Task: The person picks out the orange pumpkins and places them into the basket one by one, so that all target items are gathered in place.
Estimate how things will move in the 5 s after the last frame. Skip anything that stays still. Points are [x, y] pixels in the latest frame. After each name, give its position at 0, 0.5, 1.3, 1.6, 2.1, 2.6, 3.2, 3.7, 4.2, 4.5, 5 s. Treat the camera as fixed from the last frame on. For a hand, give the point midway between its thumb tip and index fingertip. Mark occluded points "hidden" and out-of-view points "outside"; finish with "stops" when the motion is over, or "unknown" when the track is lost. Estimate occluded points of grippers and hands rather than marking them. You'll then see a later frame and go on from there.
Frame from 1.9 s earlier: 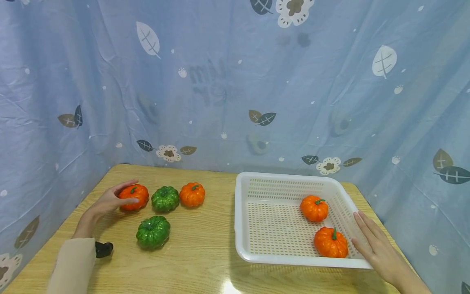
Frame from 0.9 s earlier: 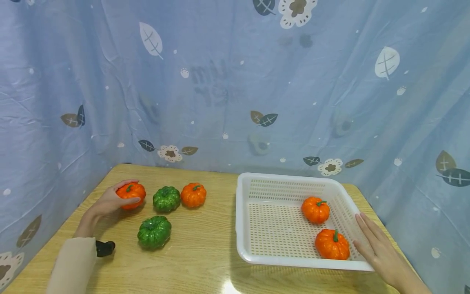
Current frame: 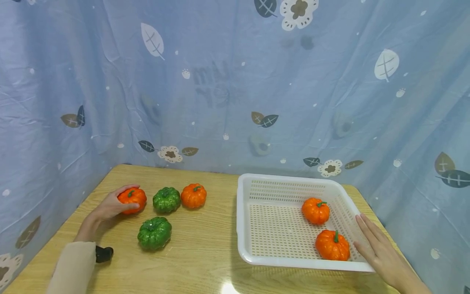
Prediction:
small orange pumpkin: [132, 200] [131, 202] [130, 203] [131, 203] [133, 201] [132, 199] [142, 183] [186, 174] [228, 169] [247, 165] [280, 162]
left hand: [138, 196] [135, 193] [136, 198] [136, 199] [140, 197] [138, 193] [151, 178] [193, 169] [236, 166] [256, 161] [290, 157]

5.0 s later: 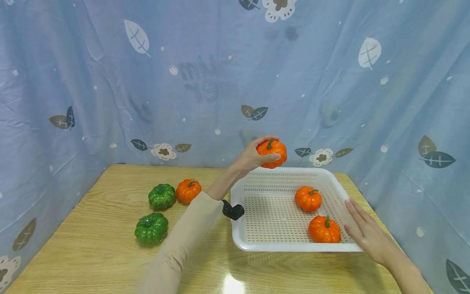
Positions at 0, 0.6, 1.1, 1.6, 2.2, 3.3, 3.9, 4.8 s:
small orange pumpkin: [272, 154] [290, 164] [292, 178] [288, 194] [286, 199] stops
left hand: [281, 148] [298, 158] [302, 173] [300, 193] [297, 200] [294, 197] [290, 197] [290, 195]

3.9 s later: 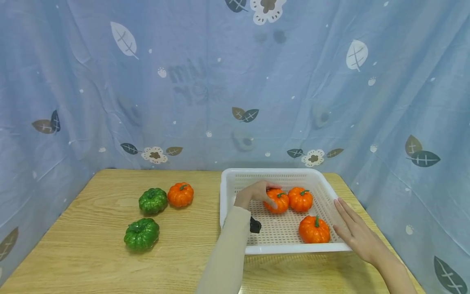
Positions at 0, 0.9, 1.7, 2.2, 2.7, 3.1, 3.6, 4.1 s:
left hand: [282, 199] [282, 197] [268, 172] [243, 172] [210, 184] [199, 185] [194, 188] [194, 188]

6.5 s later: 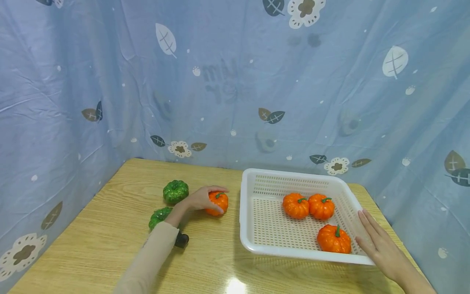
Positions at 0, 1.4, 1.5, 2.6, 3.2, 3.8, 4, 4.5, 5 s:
small orange pumpkin: [216, 203] [218, 201] [218, 201] [217, 177] [247, 169] [290, 168] [300, 170] [313, 178] [315, 195]
left hand: [227, 202] [227, 202] [228, 202] [226, 174] [258, 165] [301, 164] [312, 167] [325, 177] [327, 198]

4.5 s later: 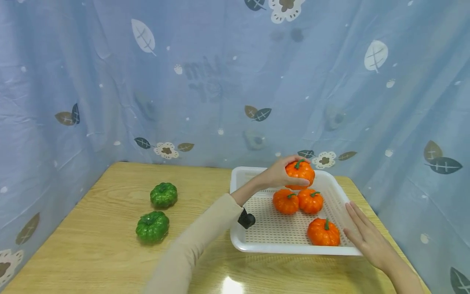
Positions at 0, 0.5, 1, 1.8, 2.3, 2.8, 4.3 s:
small orange pumpkin: [300, 175] [302, 191] [303, 208] [294, 228] [292, 230] stops
left hand: [312, 173] [314, 193] [314, 212] [305, 236] [302, 240] [300, 241] [297, 232]

